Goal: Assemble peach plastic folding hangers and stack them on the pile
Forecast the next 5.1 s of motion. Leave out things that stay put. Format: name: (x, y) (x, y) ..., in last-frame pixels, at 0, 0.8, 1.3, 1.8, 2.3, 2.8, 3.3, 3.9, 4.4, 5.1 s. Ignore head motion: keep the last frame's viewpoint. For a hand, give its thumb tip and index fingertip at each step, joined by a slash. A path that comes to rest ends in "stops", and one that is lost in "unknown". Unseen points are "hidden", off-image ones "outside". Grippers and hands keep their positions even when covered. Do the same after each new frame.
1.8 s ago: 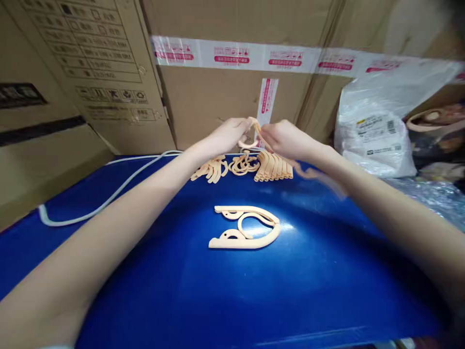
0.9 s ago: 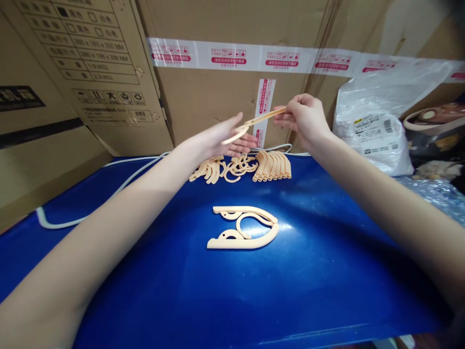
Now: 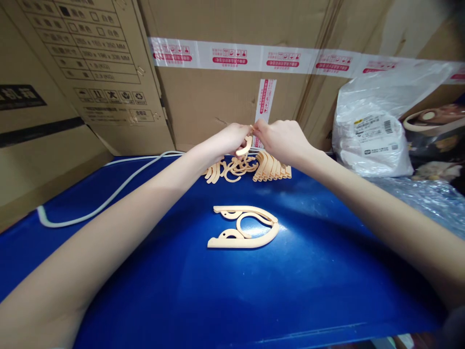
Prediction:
peach plastic hanger arm: (259, 131) (280, 149) hidden hidden hidden hidden hidden hidden hidden hidden
peach hanger end piece: (245, 146) (202, 158) hidden hidden hidden hidden hidden hidden hidden hidden
peach plastic folding hanger: (246, 227) (246, 227) (246, 227) (245, 227) (247, 221) (250, 221) (250, 221) (250, 221) (248, 217) (285, 230)
left hand: (252, 130)/(252, 143) (211, 156)/(201, 155) (249, 187)/(243, 180) (236, 218)/(233, 210) (237, 221)/(227, 214) (246, 194)/(243, 182) (263, 178)/(267, 168) (254, 180)/(256, 173) (232, 208)/(225, 204) (231, 178)/(220, 193)
right hand: (253, 133)/(257, 137) (274, 144)/(273, 149) (278, 165)/(271, 165) (275, 170)/(268, 170) (272, 171)/(267, 172) (271, 169)/(268, 169) (271, 174)/(268, 166) (269, 177)/(263, 172) (235, 201)/(236, 200) (237, 181)/(241, 189)

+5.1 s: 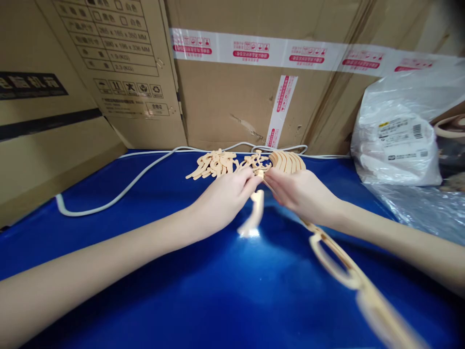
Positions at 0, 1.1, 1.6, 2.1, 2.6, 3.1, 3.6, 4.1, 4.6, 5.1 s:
peach plastic folding hanger: (316, 238) (276, 164) (257, 169) (254, 176) (254, 173) (267, 153) (274, 158) (272, 154) (283, 143) (291, 142)
peach hanger end piece: (253, 213) (194, 168) stops
peach plastic hanger arm: hidden (308, 141) (292, 178) (294, 176) (302, 184) (304, 156) (302, 158) (301, 158) hidden hidden
peach plastic hanger hook: hidden (293, 187) (269, 182) (265, 192) (264, 183) hidden hidden hidden (270, 124) (250, 156)
right hand: (266, 181)/(267, 190) (320, 136)/(324, 135) (280, 165)/(274, 154) (282, 170)/(278, 166) (279, 164)/(274, 177) (300, 150)/(300, 151) (297, 152)/(298, 154) (298, 152)/(297, 158) (296, 122)/(272, 145) (286, 139)/(281, 139)

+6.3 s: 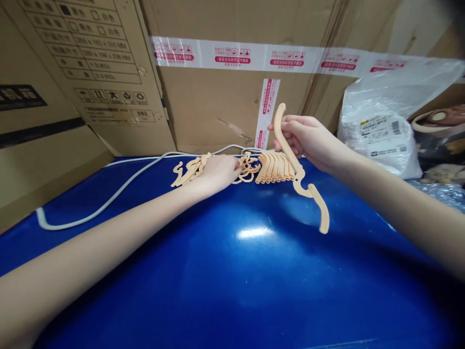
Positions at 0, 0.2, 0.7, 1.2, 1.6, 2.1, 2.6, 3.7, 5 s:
peach plastic folding hanger: (292, 160) (275, 148) (255, 133) (250, 171) (284, 149) (284, 161) hidden hidden hidden
peach hanger end piece: (318, 202) (257, 196) (236, 164) (233, 186) (186, 159) (179, 172) (180, 173) hidden hidden
left hand: (241, 167)/(236, 175) (248, 150)/(243, 170) (240, 143)/(246, 149) (233, 179)/(239, 186) (193, 153)/(195, 158) (188, 168)/(181, 168) (189, 162)/(182, 161) (244, 244)/(241, 207) (243, 248)/(243, 211)
right hand: (279, 126)/(272, 131) (284, 122)/(287, 121) (273, 141)/(262, 141) (258, 176)/(250, 178) (272, 136)/(272, 149) (281, 160)/(278, 160) (287, 168)/(279, 168) (257, 239)/(246, 204) (263, 234)/(248, 208)

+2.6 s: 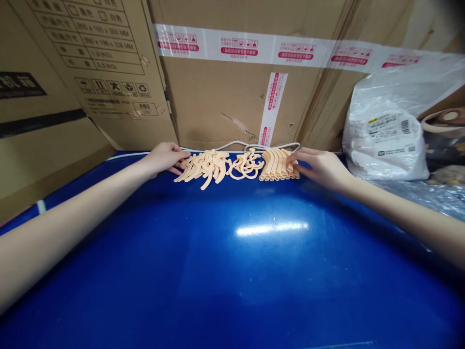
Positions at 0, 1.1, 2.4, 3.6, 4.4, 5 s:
left hand: (193, 157)/(186, 155) (253, 242)/(248, 204) (252, 247)/(250, 208) (252, 248)/(250, 208) (248, 248)/(247, 208) unknown
right hand: (295, 165)/(286, 165) (266, 237)/(253, 201) (272, 232)/(256, 204) (293, 156)/(303, 150) (288, 157)/(296, 152) (298, 151)/(301, 149)

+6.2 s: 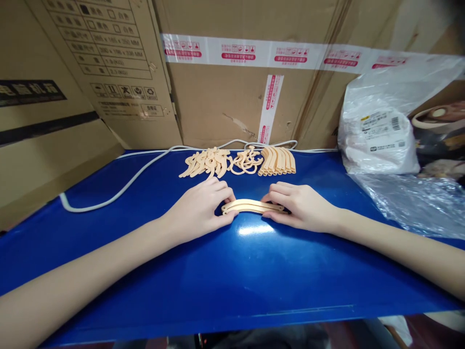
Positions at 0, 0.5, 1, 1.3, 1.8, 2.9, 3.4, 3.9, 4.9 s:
pair of peach hanger arms: (251, 206) (252, 205) (251, 212) (251, 211) (251, 211) (253, 213) (251, 212) (253, 213) (254, 218)
peach plastic hanger hook: hidden hidden hidden hidden hidden (248, 164) (249, 169) (263, 190) (263, 193)
left hand: (236, 209)/(232, 208) (236, 212)/(236, 206) (235, 219)/(236, 213) (235, 218)/(235, 213) (242, 215)/(237, 211) (240, 212)/(235, 210) (238, 212)/(231, 210) (238, 214)/(237, 211) (246, 221)/(244, 208)
right hand: (264, 216)/(263, 207) (263, 218)/(268, 208) (263, 222)/(272, 213) (264, 224)/(273, 213) (266, 224)/(270, 211) (249, 167)/(252, 170) (255, 177)/(259, 180) (269, 200)/(274, 202) (270, 201)/(272, 203)

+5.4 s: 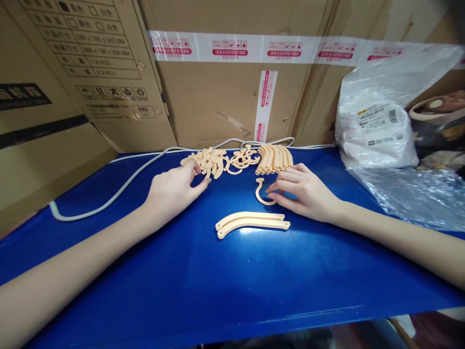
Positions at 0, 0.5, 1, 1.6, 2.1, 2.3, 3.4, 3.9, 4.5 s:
peach hanger end piece: hidden (205, 172) (225, 170) (229, 187) stops
peach hanger end piece: hidden hidden hidden hidden hidden hidden (224, 165) (233, 168) (236, 198)
left hand: (209, 178)/(197, 175) (207, 180)/(200, 183) (216, 181)/(206, 186) (218, 187)/(209, 194) (217, 192)/(207, 195) (217, 191)/(207, 194) (227, 173)/(217, 178) (218, 179)/(209, 184) (221, 195)/(211, 203)
right hand: (271, 195)/(269, 197) (271, 193)/(270, 197) (271, 194)/(270, 198) (268, 199)/(268, 197) (271, 208)/(273, 209) (272, 210)/(276, 210) (276, 202)/(278, 204) (276, 194)/(274, 195) (272, 218)/(256, 196)

